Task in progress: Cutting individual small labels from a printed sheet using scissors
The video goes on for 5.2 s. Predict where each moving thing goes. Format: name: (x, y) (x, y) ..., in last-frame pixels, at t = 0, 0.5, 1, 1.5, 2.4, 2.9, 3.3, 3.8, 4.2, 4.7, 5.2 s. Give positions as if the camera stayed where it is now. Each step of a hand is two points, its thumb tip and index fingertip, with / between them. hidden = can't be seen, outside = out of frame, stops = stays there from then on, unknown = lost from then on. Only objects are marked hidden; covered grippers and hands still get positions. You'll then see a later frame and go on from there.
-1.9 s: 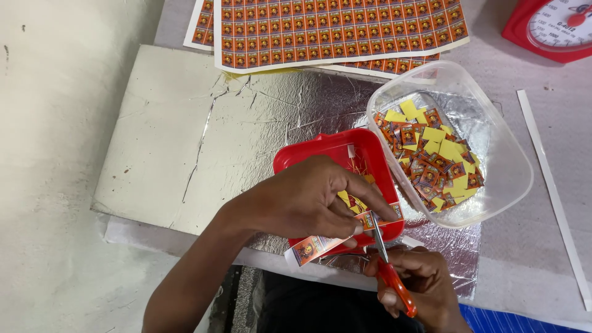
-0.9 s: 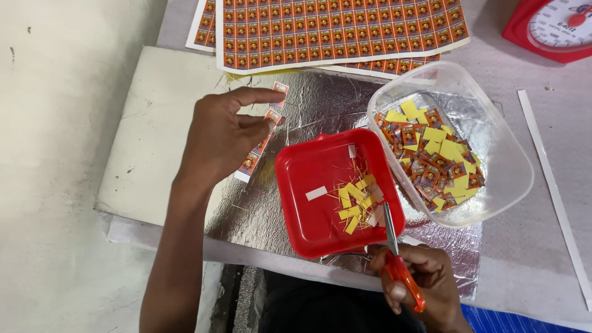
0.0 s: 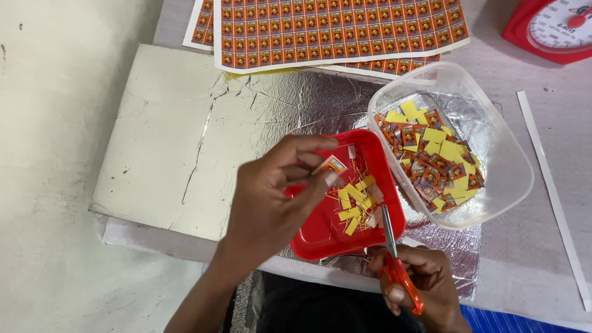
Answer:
small orange label: (330, 168) (365, 201) (364, 209) (364, 210) (366, 212) (369, 217) (374, 222) (372, 222) (361, 209) (356, 199) (358, 198)
left hand: (335, 176)/(337, 149) (370, 207)/(377, 184) (369, 214)/(370, 197) (368, 214)/(371, 199) (368, 218)/(368, 205) (370, 222)/(371, 209) (376, 227)/(377, 214) (374, 226)/(375, 213) (362, 210)/(368, 199) (365, 208)/(356, 185) (367, 205)/(361, 187)

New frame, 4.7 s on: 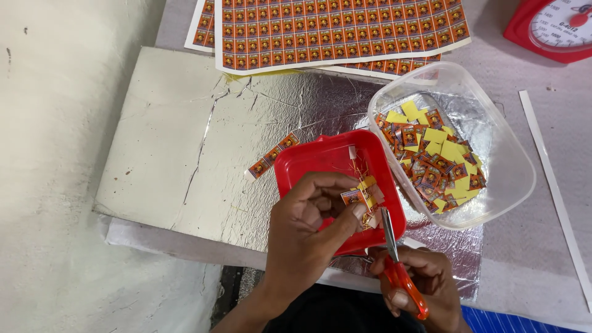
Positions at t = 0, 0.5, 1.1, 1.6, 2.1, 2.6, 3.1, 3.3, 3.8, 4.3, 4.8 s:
small orange label: (353, 200) (356, 198) (360, 201) (362, 201) (371, 208) (370, 209) (374, 213) (374, 213) (378, 220) stops
left hand: (363, 208)/(354, 185) (365, 205)/(359, 187) (368, 207)/(361, 191) (370, 207)/(358, 194) (377, 214)/(367, 201) (375, 216)/(367, 202) (378, 220)/(370, 206) (379, 220)/(370, 206) (383, 227)/(376, 213) stops
right hand: (393, 295)/(376, 270) (382, 296)/(369, 275) (380, 294)/(369, 276) (379, 293)/(368, 276) (386, 294)/(371, 275) stops

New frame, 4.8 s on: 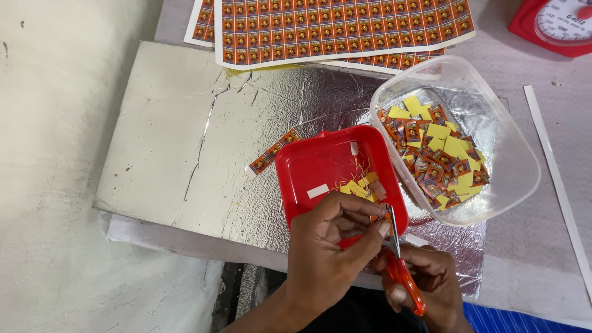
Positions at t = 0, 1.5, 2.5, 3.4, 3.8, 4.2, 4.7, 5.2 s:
small orange label: (381, 220) (363, 202) (367, 203) (373, 205) (377, 206) (376, 208) (378, 207) (382, 214)
left hand: (386, 227)/(379, 212) (369, 208)/(358, 191) (375, 209)/(364, 198) (373, 209)/(364, 197) (377, 211)/(368, 199) (377, 211)/(370, 201) (379, 213)/(371, 201) (383, 216)/(374, 205)

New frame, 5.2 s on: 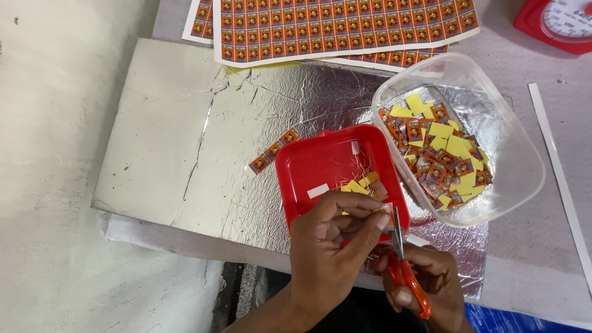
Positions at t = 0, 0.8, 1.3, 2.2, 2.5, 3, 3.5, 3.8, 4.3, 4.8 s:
red-handled scissors: (401, 262) (404, 262) (402, 261) (391, 257) (387, 255) (388, 258) (386, 258) (386, 256) (388, 256) (394, 257)
strip of orange labels: (273, 151) (273, 151) (273, 151) (273, 151) (273, 151) (273, 151) (273, 151) (271, 149) (275, 147) (227, 136)
small orange label: (384, 216) (388, 218) (389, 221) (355, 164) (411, 136) hidden hidden hidden hidden hidden
left hand: (384, 217)/(375, 207) (387, 221)/(379, 210) (389, 225)/(381, 215) (351, 166)/(344, 156) (414, 142)/(412, 134) (442, 147)/(472, 144) (252, 128)/(259, 115) (270, 155)/(269, 134) (272, 153)/(272, 143) (215, 146)/(217, 144)
right hand: (396, 292)/(376, 269) (400, 292)/(378, 270) (390, 291)/(378, 268) (384, 287)/(369, 267) (383, 288)/(368, 264) (383, 289)/(371, 264) (380, 289)/(366, 269) (380, 287)/(365, 267) (386, 287)/(368, 265) (390, 289)/(371, 266)

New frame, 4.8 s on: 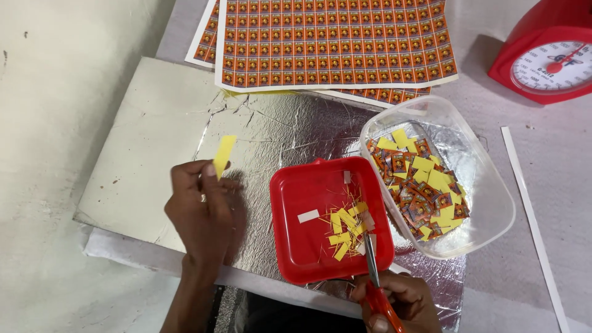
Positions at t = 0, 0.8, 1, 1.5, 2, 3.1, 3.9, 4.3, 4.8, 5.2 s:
strip of orange labels: (221, 160) (269, 199) (278, 201) (307, 218) (359, 165) (323, 233) (321, 240) stops
left hand: (208, 168)/(210, 167) (270, 207)/(266, 195) (260, 197)/(302, 188) (318, 226)/(322, 210) (362, 167)/(383, 150) (336, 237)/(367, 220) (334, 240)/(369, 231) stops
right hand: (371, 320)/(354, 295) (380, 318)/(357, 292) (380, 320)/(359, 292) (376, 315)/(359, 291) (382, 324)/(359, 295) (372, 323)/(354, 297) (362, 321)/(348, 298) stops

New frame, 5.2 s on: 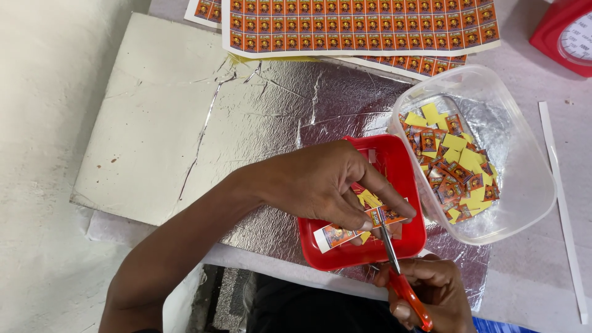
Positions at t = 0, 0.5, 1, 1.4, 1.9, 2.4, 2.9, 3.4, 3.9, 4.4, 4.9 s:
red-handled scissors: (397, 273) (396, 272) (396, 272) (397, 272) (399, 272) (397, 273) (396, 273) (399, 272) (408, 271) stops
strip of orange labels: (356, 227) (359, 229) (361, 229) (362, 232) (362, 233) (362, 236) (361, 239) (356, 244) (345, 209) (300, 138) hidden
small orange label: hidden hidden hidden hidden hidden hidden hidden hidden (395, 185) (310, 98) (374, 155)
left hand: (369, 227)/(410, 215) (374, 228)/(415, 221) (374, 229)/(417, 220) (377, 234)/(418, 222) (377, 234)/(418, 225) (376, 236)/(419, 228) (377, 239)/(421, 229) (380, 244)/(421, 229) (372, 209)/(410, 184) (319, 115)/(325, 94) (377, 170)/(385, 139)
right hand: (393, 308)/(375, 283) (393, 307)/(377, 284) (390, 305)/(378, 287) (392, 305)/(380, 284) (395, 305)/(384, 279) (390, 304)/(379, 287) (388, 304)/(379, 287) (393, 306)/(379, 287) (407, 308)/(385, 282) (407, 306)/(385, 282) (409, 302)/(387, 282)

